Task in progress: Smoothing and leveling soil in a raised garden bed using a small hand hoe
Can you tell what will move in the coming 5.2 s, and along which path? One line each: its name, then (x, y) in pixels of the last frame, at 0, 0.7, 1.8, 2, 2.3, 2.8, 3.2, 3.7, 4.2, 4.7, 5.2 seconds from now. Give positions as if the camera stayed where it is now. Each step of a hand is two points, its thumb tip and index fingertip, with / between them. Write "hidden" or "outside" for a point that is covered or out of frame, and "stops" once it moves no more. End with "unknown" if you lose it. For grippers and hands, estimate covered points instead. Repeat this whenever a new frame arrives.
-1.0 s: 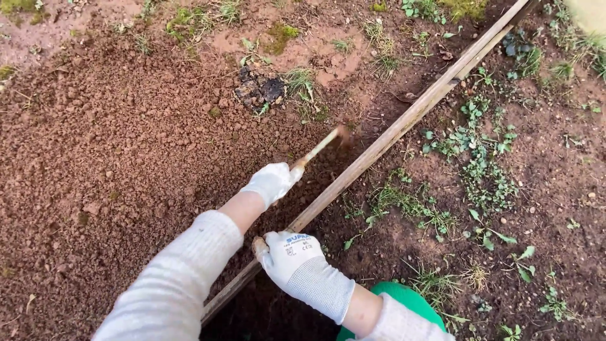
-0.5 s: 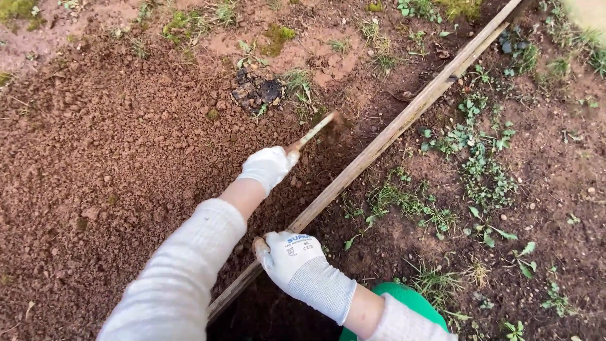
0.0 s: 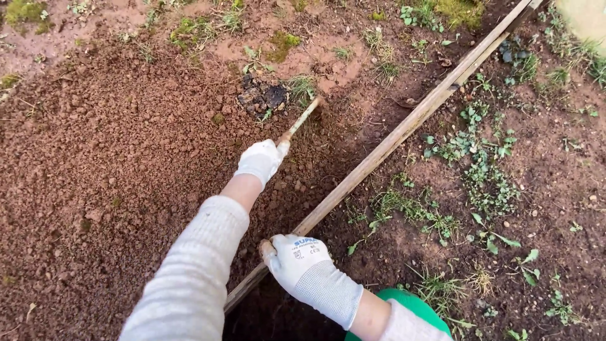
small hand hoe with wooden handle: (297, 124) (284, 119) (333, 138) (319, 155) (330, 145) (310, 167) (337, 143) (319, 127) (309, 116) (274, 141) (295, 143)
left hand: (289, 136)/(273, 155) (273, 129)/(259, 159) (321, 150)/(304, 170) (308, 167)/(289, 183) (323, 152)/(299, 180) (304, 173)/(274, 194) (322, 156)/(307, 164) (306, 132)/(287, 154) (293, 127)/(277, 147) (262, 155)/(251, 179) (275, 194)/(274, 186)
right hand: (264, 244)/(279, 254) (266, 241)/(281, 251) (266, 242)/(281, 252) (267, 241)/(282, 253) (266, 242)/(281, 252) (266, 242)/(281, 252) (267, 241)/(282, 254) (269, 242)/(282, 252) (269, 240)/(282, 251) (269, 239)/(281, 248) (283, 185)/(284, 184)

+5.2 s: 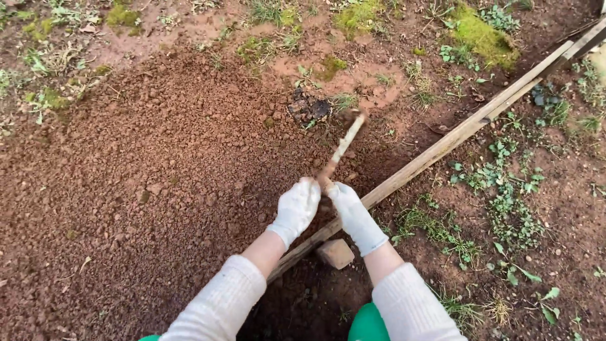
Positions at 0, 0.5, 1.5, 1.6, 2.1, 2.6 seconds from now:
small hand hoe with wooden handle: (341, 150) (400, 147) (403, 151) (403, 155) (399, 142) (378, 140)
left hand: (315, 192)/(314, 185) (300, 251)/(291, 255) (289, 253)/(291, 238) (291, 244)/(286, 244) (266, 243)/(240, 243) (268, 248)/(250, 254)
right hand: (328, 182)/(326, 184) (397, 172)/(401, 185) (409, 180)/(416, 194) (407, 180)/(415, 193) (394, 173)/(408, 181) (369, 157)/(371, 167)

